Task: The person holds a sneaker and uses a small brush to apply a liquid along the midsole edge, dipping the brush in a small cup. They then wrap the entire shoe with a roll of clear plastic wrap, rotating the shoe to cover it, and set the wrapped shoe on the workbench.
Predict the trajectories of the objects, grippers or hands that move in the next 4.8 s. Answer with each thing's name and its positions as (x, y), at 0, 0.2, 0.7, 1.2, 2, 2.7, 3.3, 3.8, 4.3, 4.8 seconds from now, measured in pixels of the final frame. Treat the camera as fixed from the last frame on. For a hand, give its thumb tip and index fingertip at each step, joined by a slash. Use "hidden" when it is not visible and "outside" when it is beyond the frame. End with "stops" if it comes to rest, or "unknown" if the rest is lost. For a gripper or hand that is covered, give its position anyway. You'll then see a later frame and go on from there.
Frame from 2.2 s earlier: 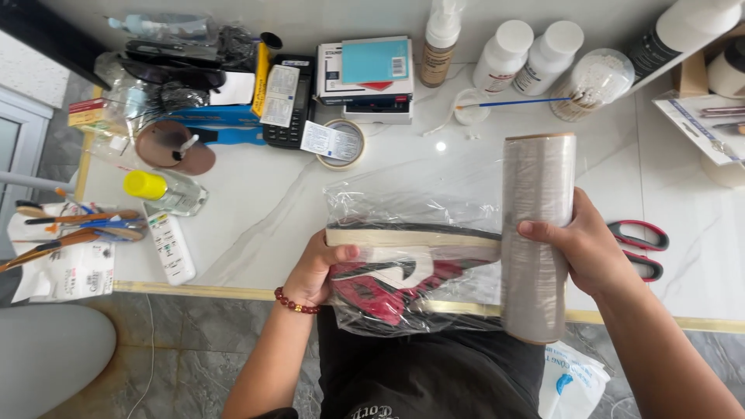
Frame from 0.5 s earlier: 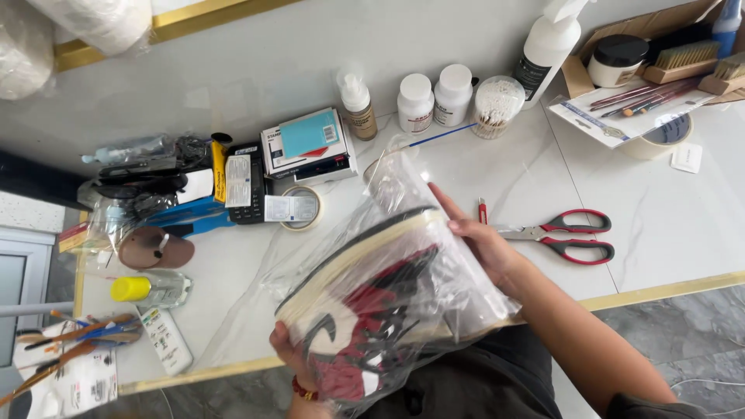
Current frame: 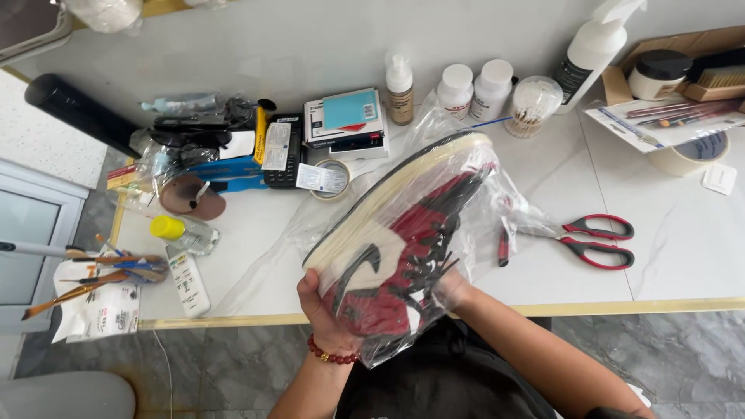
red, white and black sneaker: (396, 242) (410, 229) (480, 236) (458, 236) (439, 237) (425, 235) (430, 224) stops
roll of clear plastic wrap: (428, 215) (412, 214) (373, 213) (348, 246) (288, 252) (273, 261) (278, 251) (284, 251) (291, 250) (289, 248)
red utility knife: (503, 241) (503, 241) hidden hidden hidden hidden hidden (573, 197) (429, 230) (334, 210)
scissors with red and grey handles: (573, 237) (573, 237) (573, 237) (573, 237) (573, 237) (573, 237) (573, 237) (595, 209) (607, 208) (607, 208)
left hand: (307, 270)/(355, 239) (324, 259)/(367, 234) (397, 231)/(420, 204) (366, 272)/(350, 241) (306, 253)/(260, 220) (371, 252)/(365, 230) (348, 235)/(342, 212) (345, 238)/(336, 215) (331, 225)/(328, 209) (319, 236)/(324, 207)
right hand: (416, 261)/(406, 245) (438, 244)/(419, 246) (566, 146)/(541, 149) (530, 172)/(515, 178) (496, 183)/(485, 191) (521, 204)/(534, 196) (516, 236)/(513, 215) (580, 216)/(581, 205) (443, 243)/(447, 228) (347, 222)/(348, 212)

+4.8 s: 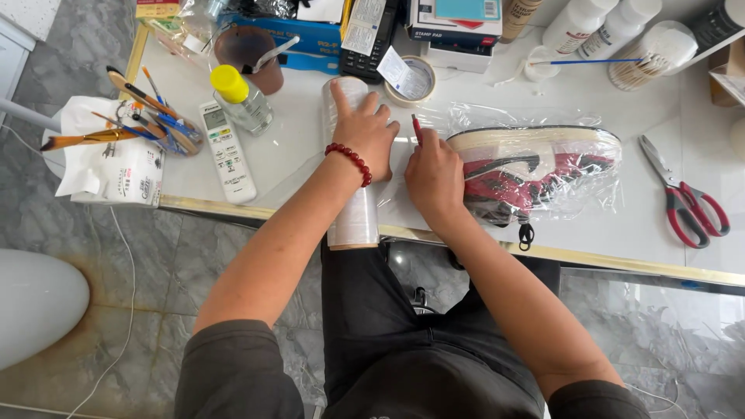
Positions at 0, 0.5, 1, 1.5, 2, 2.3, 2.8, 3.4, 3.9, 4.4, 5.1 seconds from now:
roll of clear plastic wrap: (349, 165) (349, 164) (348, 165) (345, 161) (328, 166) (315, 170) (285, 186) (242, 182) (251, 118) (292, 114) (286, 112)
red utility knife: (418, 133) (401, 120) (404, 150) (425, 253) (623, 260) (675, 229) (647, 197) (654, 213) stops
left hand: (380, 160)/(391, 128) (372, 176)/(380, 137) (370, 178)/(382, 133) (367, 185)/(382, 131) (338, 141)/(302, 122) (324, 153)/(309, 127) (274, 164)/(276, 140) (225, 170)/(238, 135) (264, 157)/(210, 92) (322, 155)/(255, 97) (411, 146)/(406, 157)
right hand: (416, 151)/(422, 140) (403, 135)/(409, 130) (406, 174)/(411, 170) (431, 278)/(432, 256) (614, 273)/(625, 261) (666, 246)/(673, 235) (645, 208)/(650, 204) (493, 216)/(498, 170) (555, 203)/(564, 159) (624, 163)/(634, 152) (589, 148)/(591, 152)

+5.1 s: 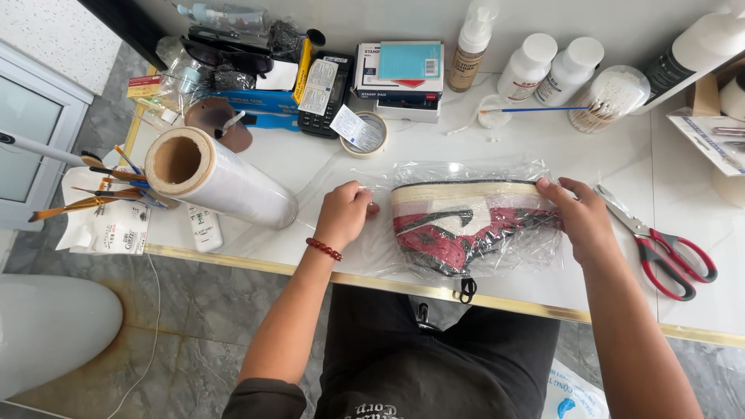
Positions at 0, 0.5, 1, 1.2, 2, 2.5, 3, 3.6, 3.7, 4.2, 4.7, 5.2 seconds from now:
red, white and black sneaker: (468, 223) (468, 230) (466, 229) (463, 225) (466, 248) (454, 282) (438, 286) (438, 305) (438, 309) (427, 325) stops
left hand: (368, 189)/(367, 199) (394, 190)/(393, 204) (388, 227)/(383, 197) (397, 220)/(382, 182) (413, 265)/(371, 199) (387, 303)/(370, 218) (383, 301)/(377, 226) (377, 267)/(385, 224) (378, 264)/(385, 225) (375, 285)/(384, 233) (411, 328)/(405, 247) (410, 337)/(408, 249)
right hand: (543, 183)/(557, 183) (536, 189)/(558, 183) (535, 186)/(554, 180) (540, 184)/(552, 183) (536, 269)/(580, 208) (547, 328)/(534, 231) (507, 306)/(503, 285) (465, 306)/(474, 295) (459, 302)/(463, 284) (454, 333)/(425, 296) (400, 290)/(389, 271) (426, 290)/(408, 279)

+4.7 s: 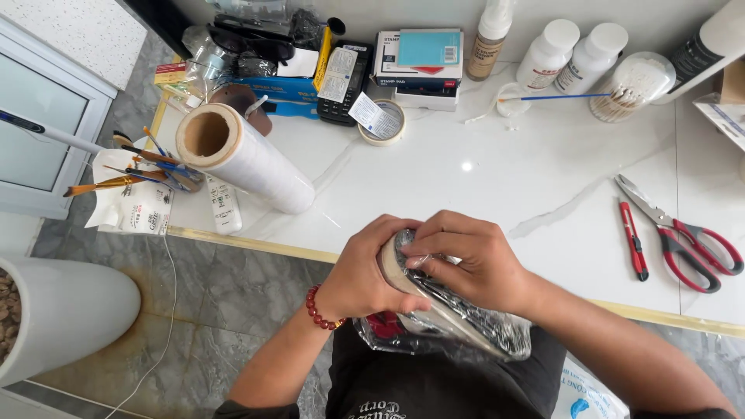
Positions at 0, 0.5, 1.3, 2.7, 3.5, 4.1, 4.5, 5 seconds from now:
red, white and black sneaker: (442, 310) (443, 308) (447, 308) (451, 313) (454, 271) (475, 276) (495, 320) (487, 322)
left hand: (426, 309)/(421, 229) (425, 317)/(424, 232) (426, 327)/(415, 232) (436, 331)/(429, 234) (400, 257)/(387, 204) (373, 232)/(413, 243) (435, 279)/(467, 280) (427, 261)/(471, 272)
right hand: (416, 270)/(405, 251) (441, 272)/(424, 260) (450, 276)/(439, 252) (410, 301)/(384, 220) (549, 250)/(517, 229) (602, 187)/(527, 207) (526, 206)/(499, 229) (479, 192)/(463, 220)

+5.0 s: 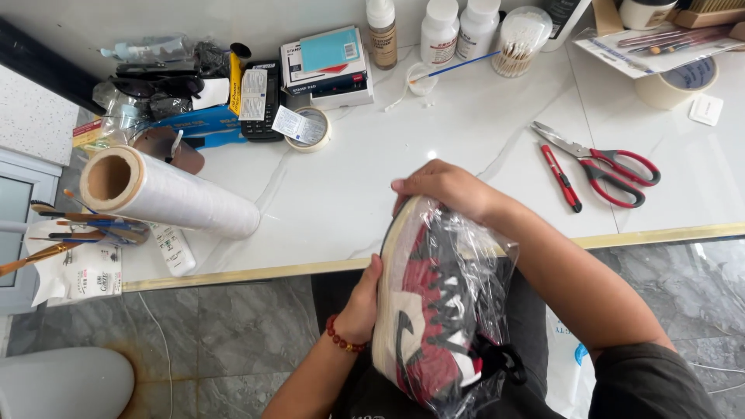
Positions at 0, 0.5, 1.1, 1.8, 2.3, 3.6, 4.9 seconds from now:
red, white and black sneaker: (440, 300) (387, 222) (435, 225) (434, 228) (433, 228) (412, 233) (433, 212)
left hand: (375, 257)/(422, 258) (324, 211)/(370, 188) (347, 223)/(340, 169) (401, 211)/(413, 198) (416, 212)/(418, 199) (332, 261)/(330, 234) (473, 270)/(470, 257)
right hand: (397, 182)/(395, 211) (497, 246)/(442, 205) (476, 264)/(471, 182) (474, 230)/(472, 197) (473, 243)/(475, 225) (436, 258)/(442, 223) (480, 227)/(480, 214)

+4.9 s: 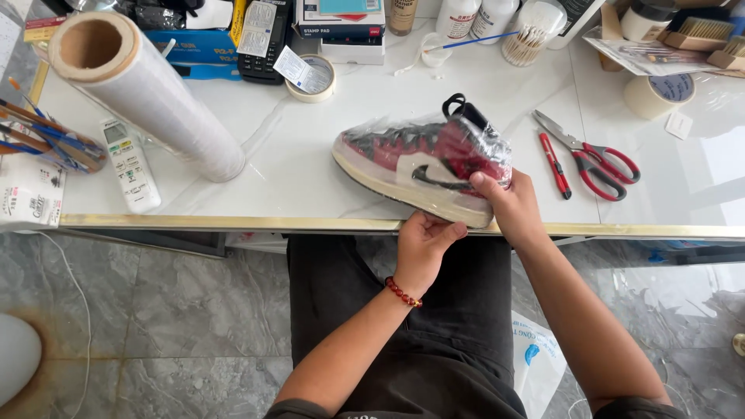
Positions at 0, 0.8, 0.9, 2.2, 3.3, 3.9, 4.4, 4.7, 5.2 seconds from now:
red, white and black sneaker: (425, 165) (399, 180) (398, 183) (398, 175) (437, 169) (444, 174) stops
roll of clear plastic wrap: (151, 97) (151, 97) (151, 97) (151, 97) (151, 97) (160, 121) (299, 280) (319, 291) (336, 300)
left hand: (459, 224)/(455, 215) (458, 246)/(450, 228) (457, 249)/(449, 230) (352, 246)/(329, 173) (209, 187)/(150, 162) (158, 101)/(114, 83) (220, 269)/(200, 228) (250, 261)/(248, 237) (279, 266)/(285, 243)
right hand: (472, 180)/(470, 172) (495, 190)/(464, 170) (496, 194)/(463, 172) (451, 222)/(458, 172) (469, 201)/(507, 140) (466, 223)/(497, 137) (368, 220)/(322, 210) (366, 248)/(362, 251) (366, 301)/(371, 244)

